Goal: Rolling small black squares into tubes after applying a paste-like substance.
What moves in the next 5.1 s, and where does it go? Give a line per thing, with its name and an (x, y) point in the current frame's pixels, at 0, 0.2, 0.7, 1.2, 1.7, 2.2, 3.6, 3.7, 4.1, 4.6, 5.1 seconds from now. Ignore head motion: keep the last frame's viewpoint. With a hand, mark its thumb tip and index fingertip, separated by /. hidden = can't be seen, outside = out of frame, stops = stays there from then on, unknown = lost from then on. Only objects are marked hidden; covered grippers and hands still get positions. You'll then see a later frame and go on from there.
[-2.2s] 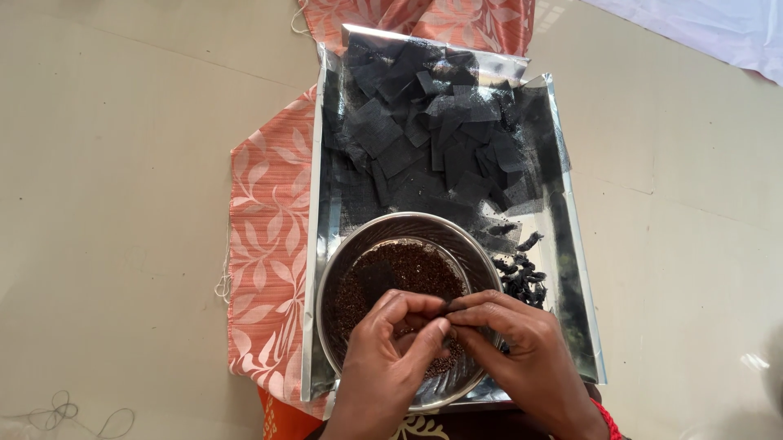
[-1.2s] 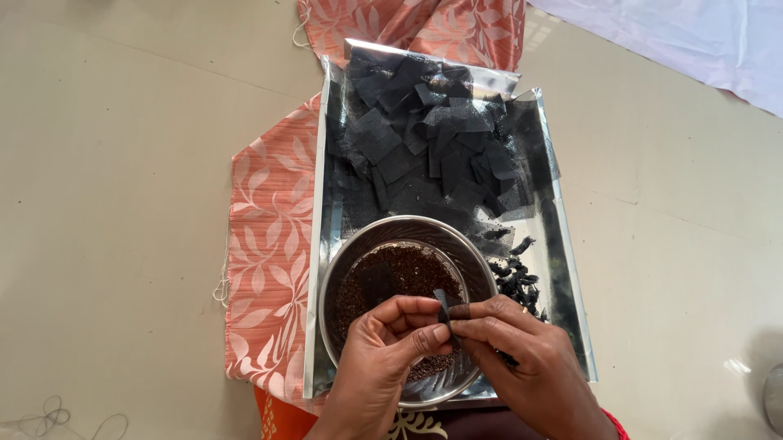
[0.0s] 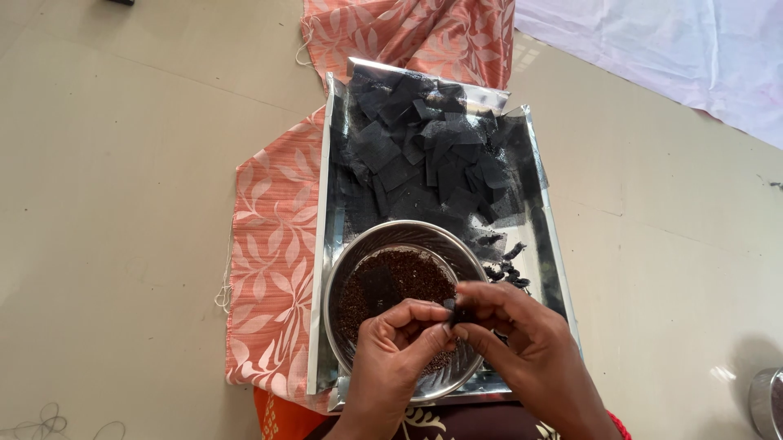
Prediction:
small black square: (454, 313) (448, 326) (456, 330) (450, 335) (451, 347) (420, 362) (438, 349) (424, 356) (449, 376) (443, 364) (461, 380)
left hand: (447, 326)/(454, 319) (446, 330)/(453, 322) (452, 338)/(454, 327) (442, 333)/(446, 326) (442, 358)/(444, 344) (406, 362)/(411, 354) (422, 356)/(412, 331) (410, 356)/(407, 327) (439, 377)/(431, 357) (432, 362)/(422, 337) (466, 380)/(459, 375)
right hand: (467, 330)/(462, 298) (457, 337)/(442, 313) (464, 331)/(461, 326) (470, 353)/(444, 320) (463, 344)/(458, 339) (443, 379)/(433, 327) (452, 352)/(449, 336) (448, 379)/(438, 326) (449, 385)/(466, 384) (460, 398)/(444, 345) (466, 375)/(473, 391)

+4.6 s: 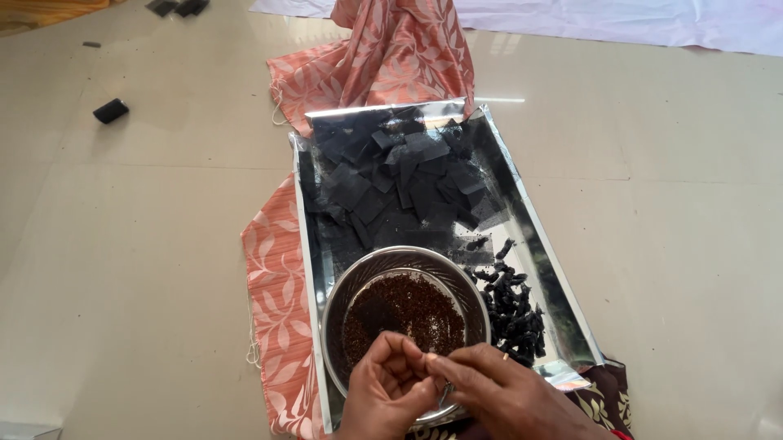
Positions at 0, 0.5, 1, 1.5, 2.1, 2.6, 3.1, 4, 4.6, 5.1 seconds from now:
small black square: (439, 380) (462, 393) (460, 377) (474, 391) hidden hidden hidden hidden hidden hidden
shiny metal tray: (427, 257) (427, 257) (427, 257) (427, 257) (427, 257) (435, 259) (435, 252) (434, 234) stops
steel bowl of brown filling: (405, 334) (405, 334) (405, 334) (405, 334) (412, 333) (411, 332) (411, 339) (416, 326) stops
left hand: (430, 380)/(417, 357) (461, 393)/(451, 389) (446, 383)/(432, 364) (468, 396)/(458, 392) (354, 335)/(311, 302) (354, 341)/(339, 317) (349, 335)/(337, 303) (344, 322)/(331, 285) (353, 325)/(332, 286) (356, 324)/(313, 276)
right hand: (458, 412)/(433, 362) (469, 385)/(483, 399) (462, 388)/(448, 349) (481, 389)/(492, 390) (541, 338)/(530, 310) (560, 301)/(561, 272) (547, 316)/(553, 308) (536, 307)/(541, 304) (538, 294)/(542, 288) (542, 298)/(542, 293)

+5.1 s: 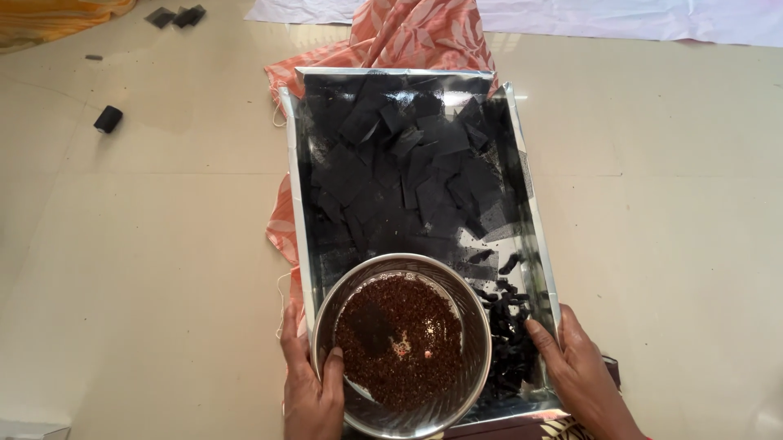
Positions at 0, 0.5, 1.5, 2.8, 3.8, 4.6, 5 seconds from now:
small black square: (373, 329) (373, 329) (409, 328) (405, 352) (429, 359) (446, 361) (445, 362)
shiny metal tray: (418, 244) (409, 244) (393, 247) stops
left hand: (332, 350)/(287, 297) (332, 358)/(284, 302) (352, 347)/(338, 303) (385, 356)/(394, 351) (389, 355)/(402, 341) (400, 359)/(416, 349) (396, 360)/(415, 348)
right hand: (535, 319)/(537, 312) (519, 319)/(538, 286) (384, 345)/(385, 334) (400, 351)/(390, 340) (441, 369)/(430, 359) (432, 370)/(416, 350) (435, 371)/(421, 353)

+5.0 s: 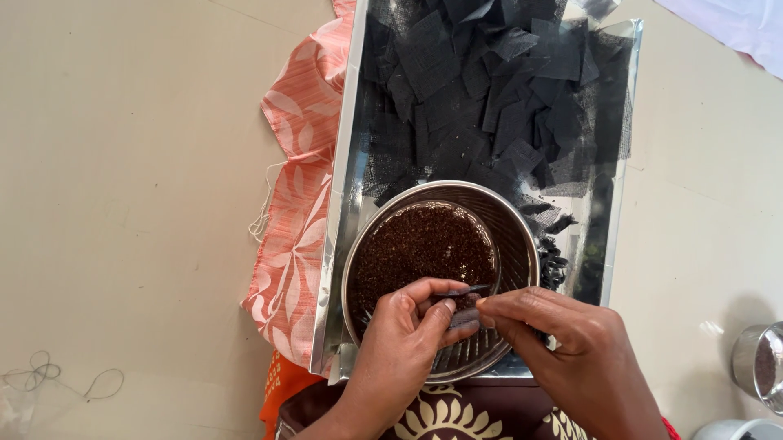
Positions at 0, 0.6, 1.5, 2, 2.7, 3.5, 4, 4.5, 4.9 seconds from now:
small black square: (460, 306) (463, 298) (455, 295) (468, 294) (472, 291) (469, 295) (472, 294) (475, 298) (483, 309)
left hand: (453, 299)/(472, 292) (457, 295)/(472, 285) (449, 299)/(469, 288) (451, 296)/(467, 282) (451, 286)/(466, 275) (456, 291)/(468, 285) (461, 297)/(474, 291) (475, 315)/(472, 290) (470, 315)/(474, 302)
right hand: (499, 324)/(488, 302) (501, 325)/(483, 290) (467, 318)/(466, 291) (488, 320)/(480, 294) (505, 316)/(495, 280) (495, 317)/(485, 286) (495, 307)/(495, 301) (499, 305)/(503, 292) (494, 318)/(490, 297)

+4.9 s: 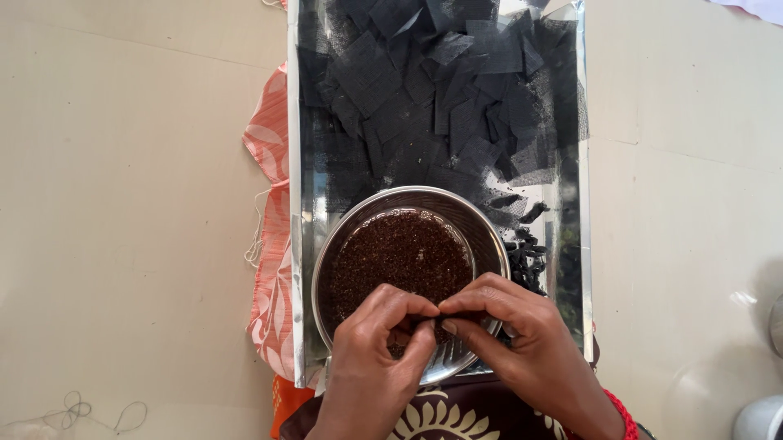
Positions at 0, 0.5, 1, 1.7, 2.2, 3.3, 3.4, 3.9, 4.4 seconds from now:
small black square: (439, 320) (439, 315) (443, 317) (448, 314) (454, 320) (446, 331) (450, 335) (471, 336) (460, 338)
left hand: (427, 328)/(430, 314) (431, 323)/(430, 320) (436, 319)/(433, 314) (434, 319)/(446, 307) (441, 320)/(449, 307) (440, 321)/(445, 316) (443, 324)/(449, 320) (465, 342)/(463, 337) (448, 328)/(444, 318)
right hand: (452, 327)/(445, 307) (458, 321)/(451, 308) (452, 322)/(450, 310) (467, 312)/(456, 300) (465, 316)/(453, 313) (456, 355)/(439, 300) (474, 350)/(442, 296) (482, 326)/(495, 360) (476, 356)/(462, 307)

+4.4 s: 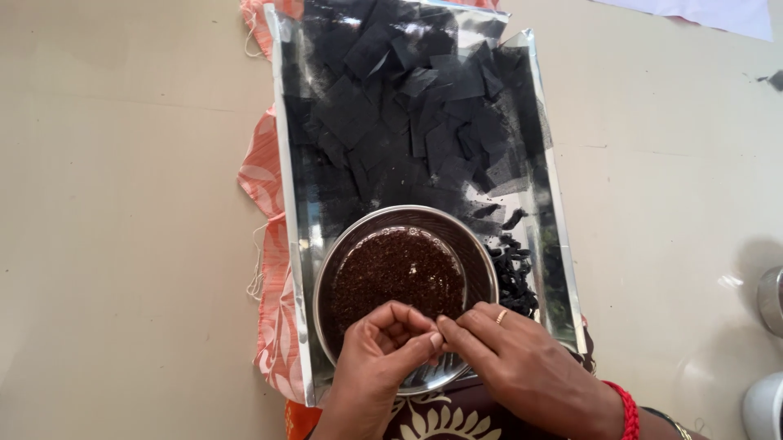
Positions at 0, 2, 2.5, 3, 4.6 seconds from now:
small black square: (442, 342) hidden hidden (488, 303) hidden
right hand: (457, 357)/(438, 312) (435, 341)/(436, 358) (439, 339)/(440, 335) (491, 323)/(498, 330) (453, 269)/(443, 244)

